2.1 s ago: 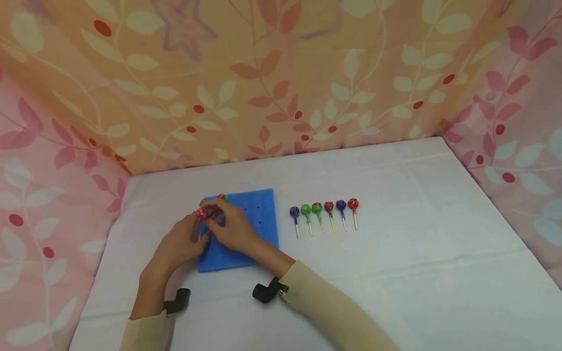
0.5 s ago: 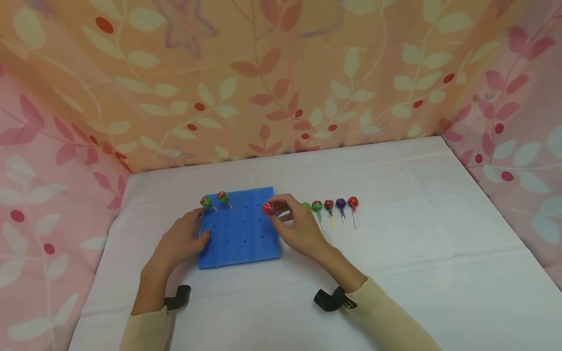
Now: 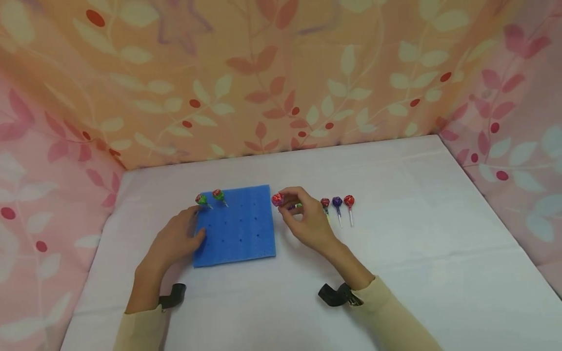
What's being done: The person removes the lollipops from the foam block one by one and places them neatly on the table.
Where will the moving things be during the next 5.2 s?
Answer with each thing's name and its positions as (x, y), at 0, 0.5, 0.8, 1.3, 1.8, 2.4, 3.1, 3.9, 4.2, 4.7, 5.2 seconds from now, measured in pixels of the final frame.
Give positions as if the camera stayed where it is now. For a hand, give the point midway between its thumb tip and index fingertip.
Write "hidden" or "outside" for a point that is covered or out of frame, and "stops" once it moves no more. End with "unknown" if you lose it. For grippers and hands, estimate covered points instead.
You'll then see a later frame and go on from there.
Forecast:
pink lollipop: (278, 200) (302, 197) (313, 201) (327, 200) (342, 198) (358, 199) (363, 198) (361, 199) (361, 199) (360, 199) hidden
right hand: (278, 204) (302, 201) (313, 203) (325, 204) (341, 201) (357, 202) (363, 201) (362, 202) (362, 201) (362, 201) (338, 201)

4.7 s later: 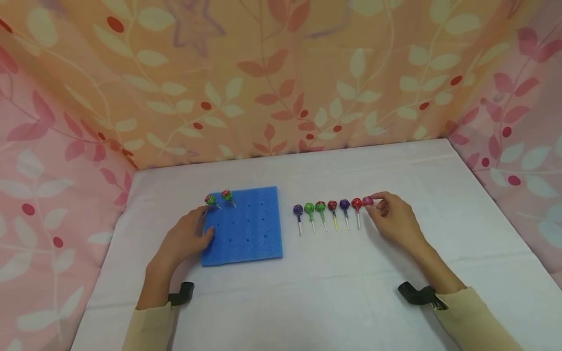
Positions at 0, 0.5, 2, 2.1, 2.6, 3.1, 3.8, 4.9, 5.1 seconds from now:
green and red lollipop: (227, 197) (227, 197) (227, 197) (227, 197) (227, 197) (227, 196) (228, 192) (251, 199) (255, 198)
right hand: (370, 204) (345, 203) (246, 203) (244, 201) (232, 198) (227, 197) (226, 194) (250, 204) (254, 203)

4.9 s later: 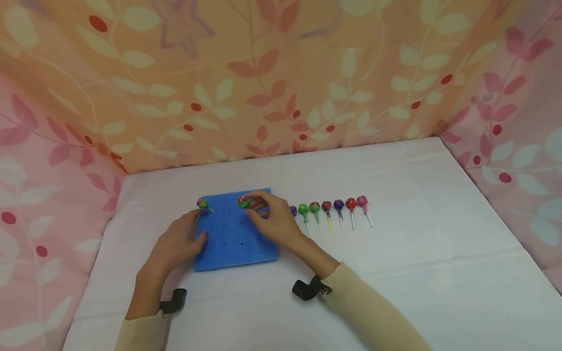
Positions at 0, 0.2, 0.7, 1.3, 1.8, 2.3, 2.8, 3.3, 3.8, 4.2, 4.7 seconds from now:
green and red lollipop: (244, 202) (247, 201) (262, 202) (279, 202) (298, 200) (320, 195) (336, 197) (353, 193) (371, 192) (374, 195) (374, 200)
right hand: (242, 206) (246, 206) (261, 206) (278, 206) (298, 204) (320, 200) (338, 202) (355, 198) (372, 197) (375, 200) (379, 202)

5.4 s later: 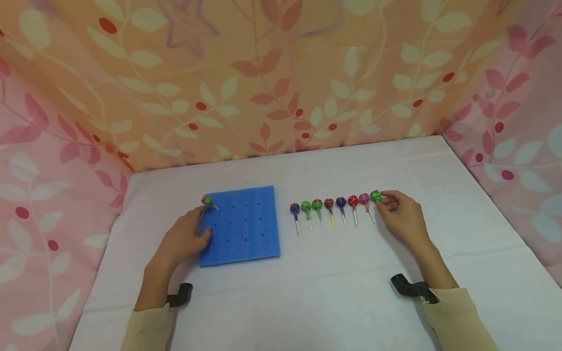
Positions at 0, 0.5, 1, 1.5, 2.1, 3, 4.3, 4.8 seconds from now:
right hand: (381, 200) (382, 199) (381, 195) (363, 196) (326, 199) (268, 203) (219, 206) (213, 205)

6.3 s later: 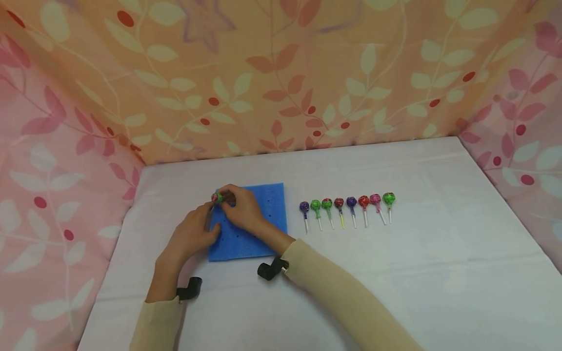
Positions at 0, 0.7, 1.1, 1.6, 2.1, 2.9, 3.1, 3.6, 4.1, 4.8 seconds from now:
green and red lollipop: (218, 198) (227, 201) (244, 205) (259, 209) (276, 206) (299, 203) (305, 202) (322, 197) (334, 199) (352, 197)
right hand: (216, 199) (226, 204) (243, 208) (259, 213) (275, 210) (298, 208) (303, 207) (321, 202) (334, 203) (352, 202)

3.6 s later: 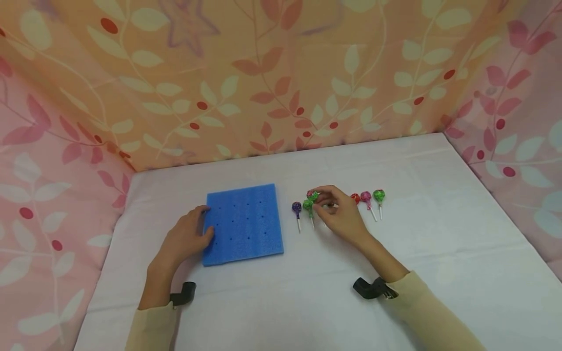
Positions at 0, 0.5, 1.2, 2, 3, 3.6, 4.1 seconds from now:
green and red lollipop: (313, 196) (325, 197) (342, 195) (360, 191) (390, 190) (392, 194) (389, 196)
right hand: (312, 201) (326, 201) (343, 200) (361, 196) (390, 195) (397, 197) (394, 199)

